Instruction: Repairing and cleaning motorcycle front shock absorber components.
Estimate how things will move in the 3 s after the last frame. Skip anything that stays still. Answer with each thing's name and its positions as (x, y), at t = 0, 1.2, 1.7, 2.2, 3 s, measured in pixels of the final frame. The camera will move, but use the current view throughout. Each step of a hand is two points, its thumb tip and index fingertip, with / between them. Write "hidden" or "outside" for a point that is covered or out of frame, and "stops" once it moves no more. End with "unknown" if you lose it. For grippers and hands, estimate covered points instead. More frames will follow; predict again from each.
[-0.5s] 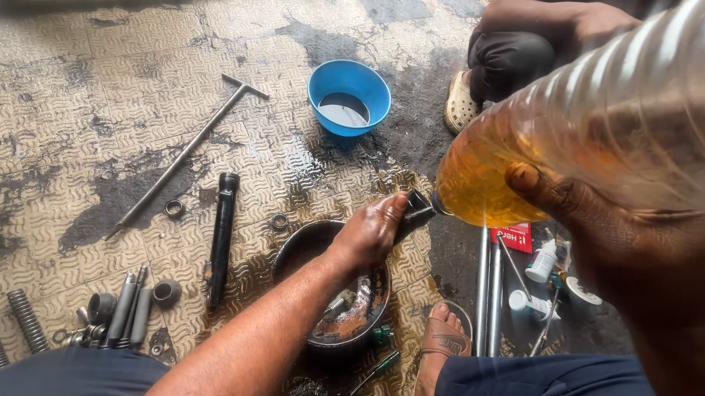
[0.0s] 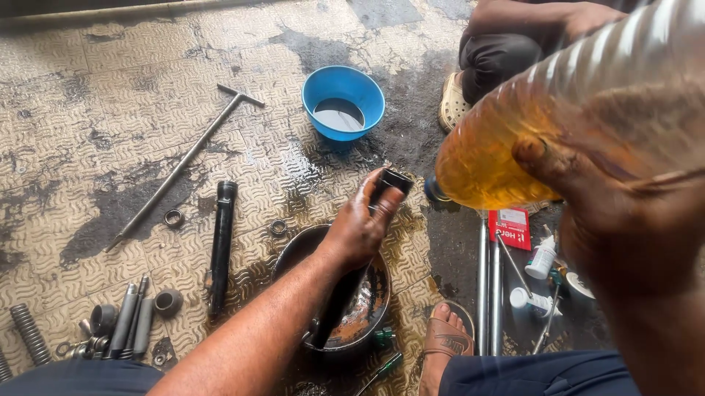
clear plastic bottle of amber liquid: (573, 121) (474, 266) (476, 262) (484, 257) (484, 257)
black fork outer tube: (355, 267) (325, 262) (309, 275) (307, 269) (311, 273)
left hand: (396, 195)/(379, 169) (340, 243)/(309, 206) (304, 255)/(291, 222) (291, 263)/(292, 244) (291, 223)/(285, 251)
right hand: (622, 116)/(628, 103) (473, 262)/(470, 261) (485, 267)/(462, 264) (418, 291)/(419, 297) (349, 279)/(355, 288)

